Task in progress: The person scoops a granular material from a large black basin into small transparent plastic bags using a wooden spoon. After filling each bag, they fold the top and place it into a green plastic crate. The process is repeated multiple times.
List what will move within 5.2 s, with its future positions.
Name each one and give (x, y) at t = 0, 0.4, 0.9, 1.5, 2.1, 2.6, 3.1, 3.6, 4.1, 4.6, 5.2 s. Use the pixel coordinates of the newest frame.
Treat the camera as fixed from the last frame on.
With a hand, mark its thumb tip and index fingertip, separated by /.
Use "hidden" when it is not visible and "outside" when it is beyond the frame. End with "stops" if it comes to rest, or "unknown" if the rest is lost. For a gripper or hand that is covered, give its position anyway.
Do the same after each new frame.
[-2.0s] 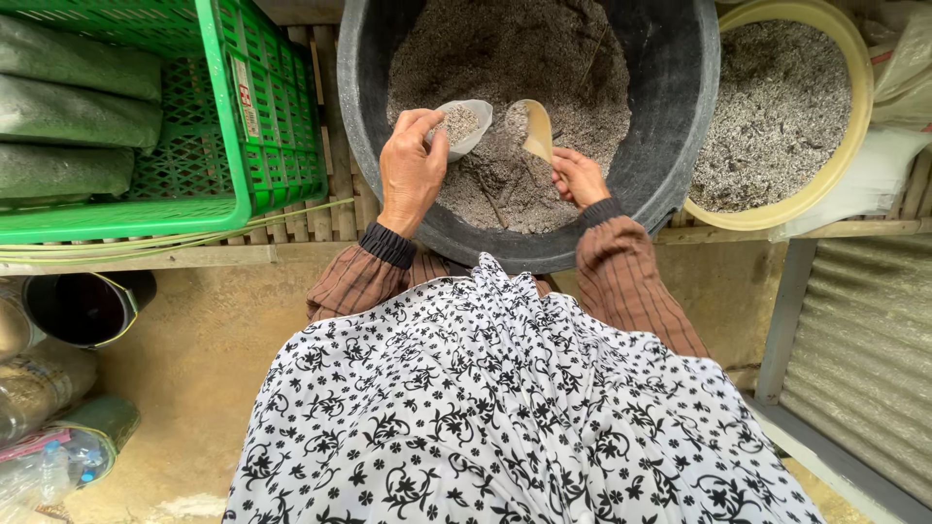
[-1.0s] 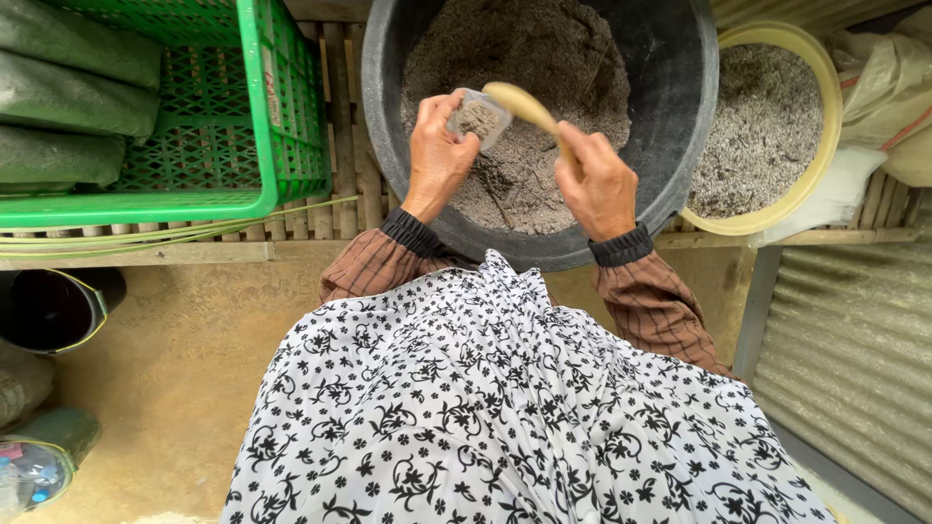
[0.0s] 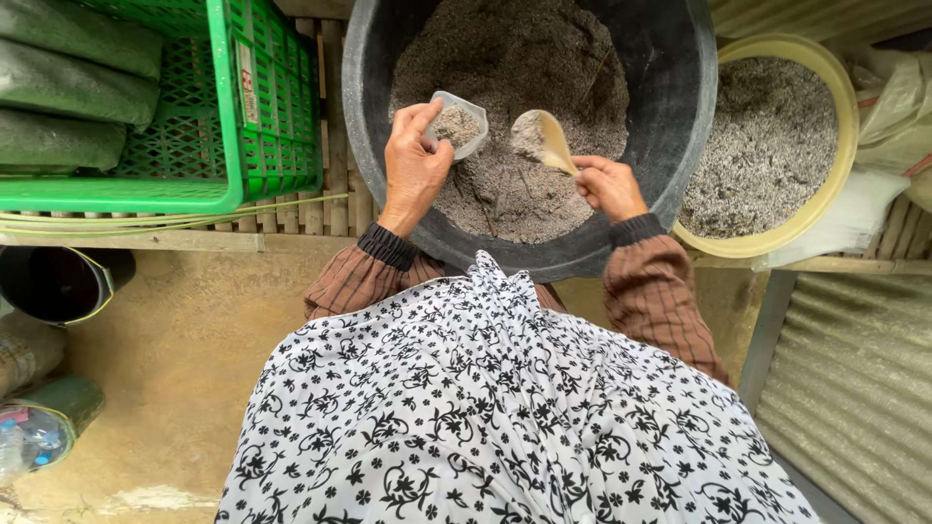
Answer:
tan wooden spoon: (556, 151) (539, 107) (560, 75) (529, 118) (553, 110) (515, 73) (551, 83) (559, 146) (562, 130) (518, 121) (510, 152)
clear plastic bag of granules: (457, 127) (470, 115) (472, 122) (454, 126) (479, 117) (478, 117) (478, 117) (473, 118) (464, 115) (474, 124) (468, 122)
left hand: (442, 142)/(441, 100) (462, 129)/(454, 83) (460, 134)/(456, 91) (437, 148)/(449, 117) (468, 134)/(463, 85) (467, 138)/(449, 76) (454, 136)/(469, 119) (448, 135)/(454, 96) (442, 131)/(448, 94) (458, 133)/(458, 96) (448, 138)/(450, 97)
right hand: (583, 176)/(574, 162) (568, 136)/(558, 112) (579, 120)/(579, 94) (536, 135)/(532, 125) (581, 142)/(570, 121) (510, 120)/(537, 79) (567, 107)/(564, 105) (565, 163)/(567, 152) (582, 157)/(575, 143) (546, 154)/(544, 128) (524, 169)/(520, 157)

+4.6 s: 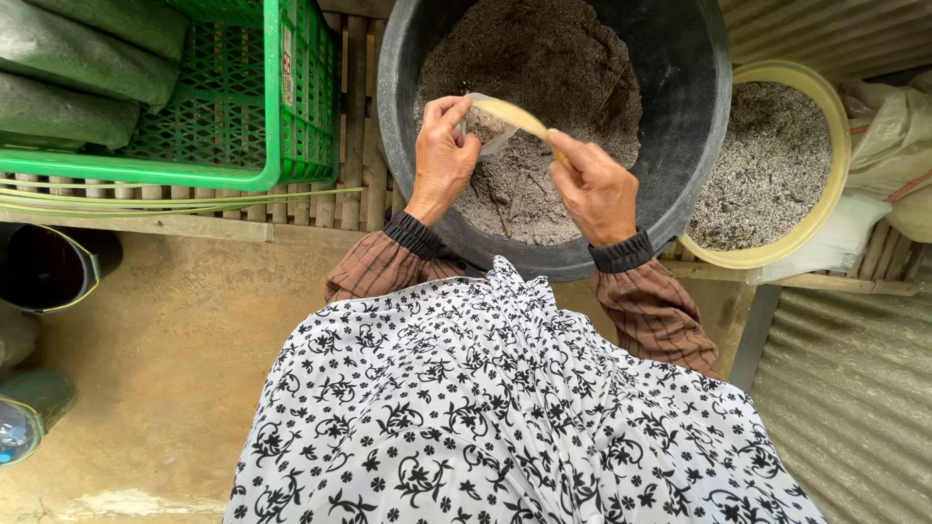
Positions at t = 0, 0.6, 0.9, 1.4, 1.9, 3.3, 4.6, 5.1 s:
tan wooden spoon: (532, 125) (517, 157) (547, 140) (538, 107) (542, 127) (538, 78) (510, 99) (520, 155)
left hand: (471, 134)/(472, 98) (461, 139)/(465, 98) (459, 135)/(462, 93) (478, 128)/(480, 87) (461, 135)/(464, 93) (480, 134)/(489, 90) (450, 113)/(456, 85) (448, 124)/(462, 111)
right hand: (557, 159)/(556, 133) (530, 174)/(527, 163) (567, 164)/(561, 149) (564, 143)/(561, 110) (550, 147)/(552, 125) (523, 112)/(536, 113) (524, 125)/(521, 136) (531, 172)/(529, 165)

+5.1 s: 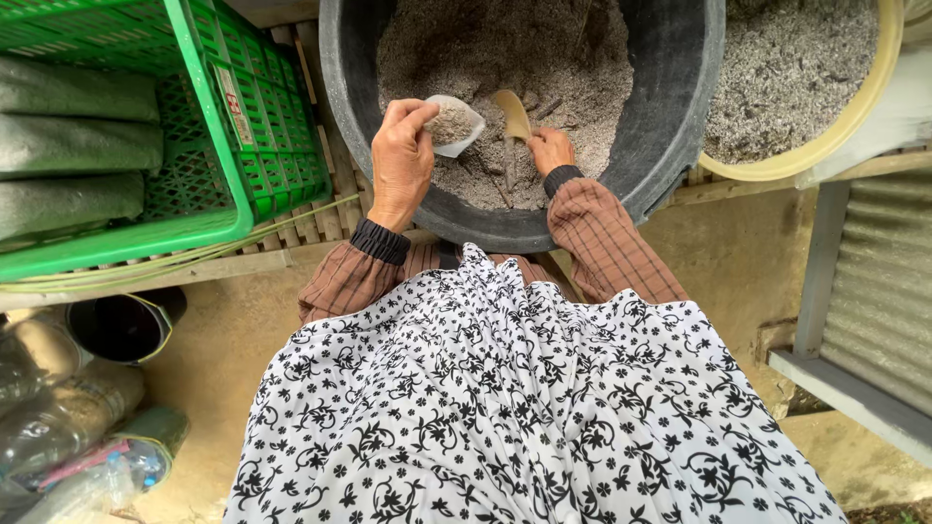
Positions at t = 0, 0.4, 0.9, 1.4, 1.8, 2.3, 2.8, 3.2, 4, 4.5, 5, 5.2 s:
tan wooden spoon: (518, 124) (518, 130) (504, 125) (493, 113) (523, 150) (492, 169) stops
clear plastic bag of granules: (453, 125) (454, 119) (473, 115) (468, 110) (466, 108) (459, 108) (459, 110) (449, 124) (499, 95) (467, 107) (460, 117) (462, 121)
left hand: (427, 123)/(438, 106) (433, 126)/(435, 98) (456, 122)/(459, 88) (446, 109)/(450, 76) (447, 118)/(454, 86) (435, 118)/(430, 65) (434, 112)/(427, 71) (434, 110)/(437, 67) (427, 89)/(474, 69) (449, 133)/(450, 100) (434, 123)/(436, 109) (432, 130)/(434, 116)
right hand: (533, 139)/(531, 132) (543, 140)/(535, 134) (579, 114)/(566, 101) (563, 125)/(559, 98) (546, 110)/(548, 105) (480, 100)/(484, 75) (449, 145)/(446, 72) (450, 121)/(442, 100) (527, 84)/(529, 84) (473, 110)/(474, 105) (500, 105)/(479, 65) (492, 102)/(490, 96)

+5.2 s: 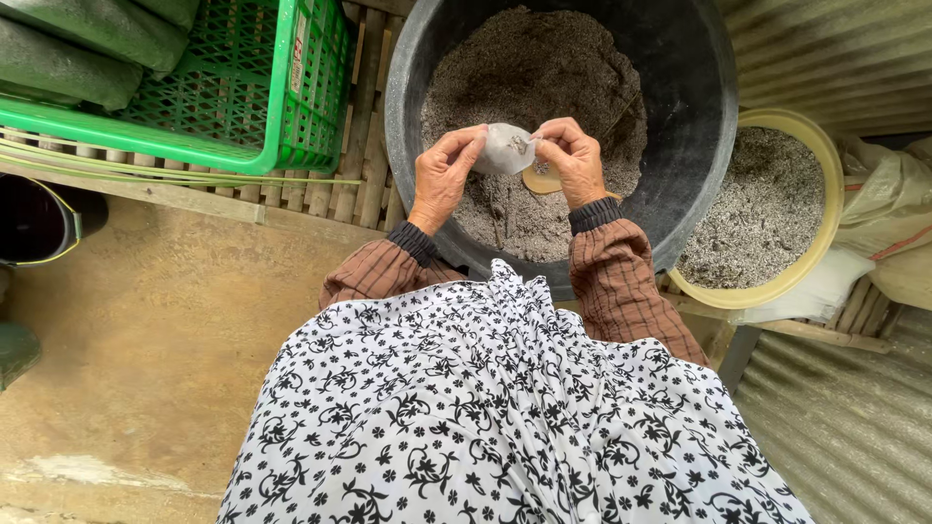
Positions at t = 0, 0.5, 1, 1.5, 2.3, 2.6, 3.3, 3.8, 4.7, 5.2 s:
clear plastic bag of granules: (505, 148) (491, 145) (481, 145) (491, 149) (526, 125) outside outside outside outside outside
left hand: (480, 144)/(484, 133) (483, 150)/(478, 131) (484, 157)/(476, 126) (470, 145)/(471, 138) (486, 114)/(489, 114) outside outside outside outside outside
right hand: (535, 144)/(535, 139) (509, 148)/(510, 140) (500, 154)/(505, 146) (519, 158)/(517, 134) (538, 115)/(538, 116) outside outside outside outside outside

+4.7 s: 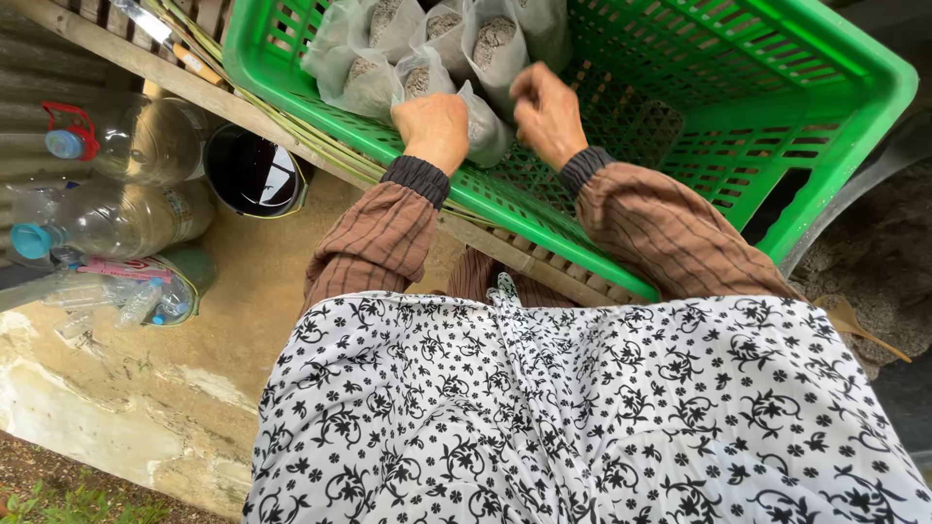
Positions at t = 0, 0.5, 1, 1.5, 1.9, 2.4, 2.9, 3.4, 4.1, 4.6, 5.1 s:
clear plastic bag of granules: (484, 128) (471, 104) (503, 137) (479, 114) (552, 112) (552, 112) (552, 112) (552, 112) hidden hidden hidden
left hand: (448, 127)/(449, 123) (463, 126)/(454, 109) (491, 120)/(488, 113) (564, 128)/(565, 100) (653, 200)/(668, 168) (708, 224)/(746, 200) (885, 316)/(928, 293) (839, 359)/(863, 342) outside outside outside
right hand: (524, 104)/(516, 87) (476, 136)/(484, 97) (495, 131)/(491, 108) (596, 199)/(615, 169) (645, 216)/(665, 189) (698, 233)/(738, 209) (862, 319)/(909, 304) (823, 361)/(864, 350) outside outside outside

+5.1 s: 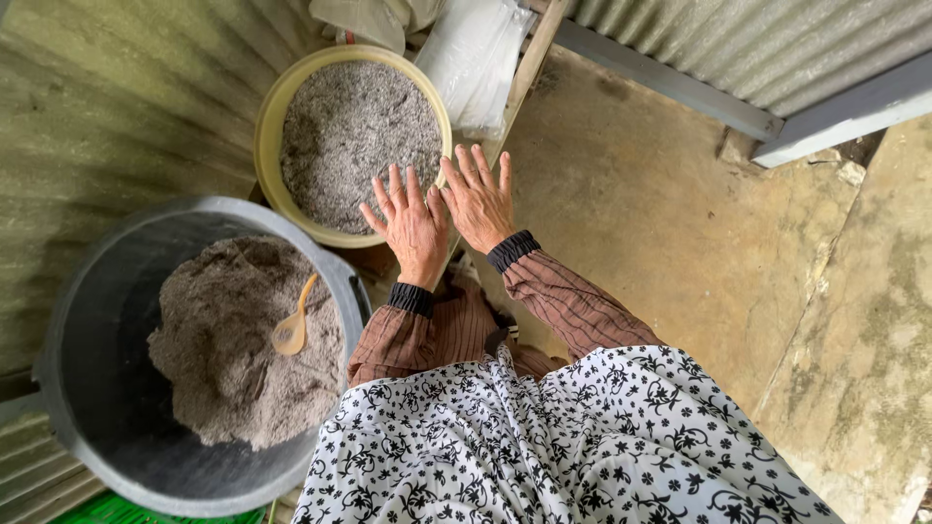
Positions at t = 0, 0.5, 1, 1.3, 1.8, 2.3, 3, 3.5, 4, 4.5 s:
empty clear plastic bag: (473, 61) (473, 61) (473, 61) (473, 61) (446, 49) (438, 51) (413, 105) (408, 247) (349, 297) (327, 356)
left hand: (431, 191)/(407, 171) (474, 36)/(456, 19) outside outside outside outside (427, 46)/(424, 30) (396, 360)/(381, 337) (350, 507)/(351, 498) (268, 520)/(272, 522)
right hand: (446, 190)/(445, 158) (486, 40)/(484, 13) outside outside outside outside outside (361, 193)/(363, 209) (288, 326)/(290, 326) (283, 487)/(264, 494)

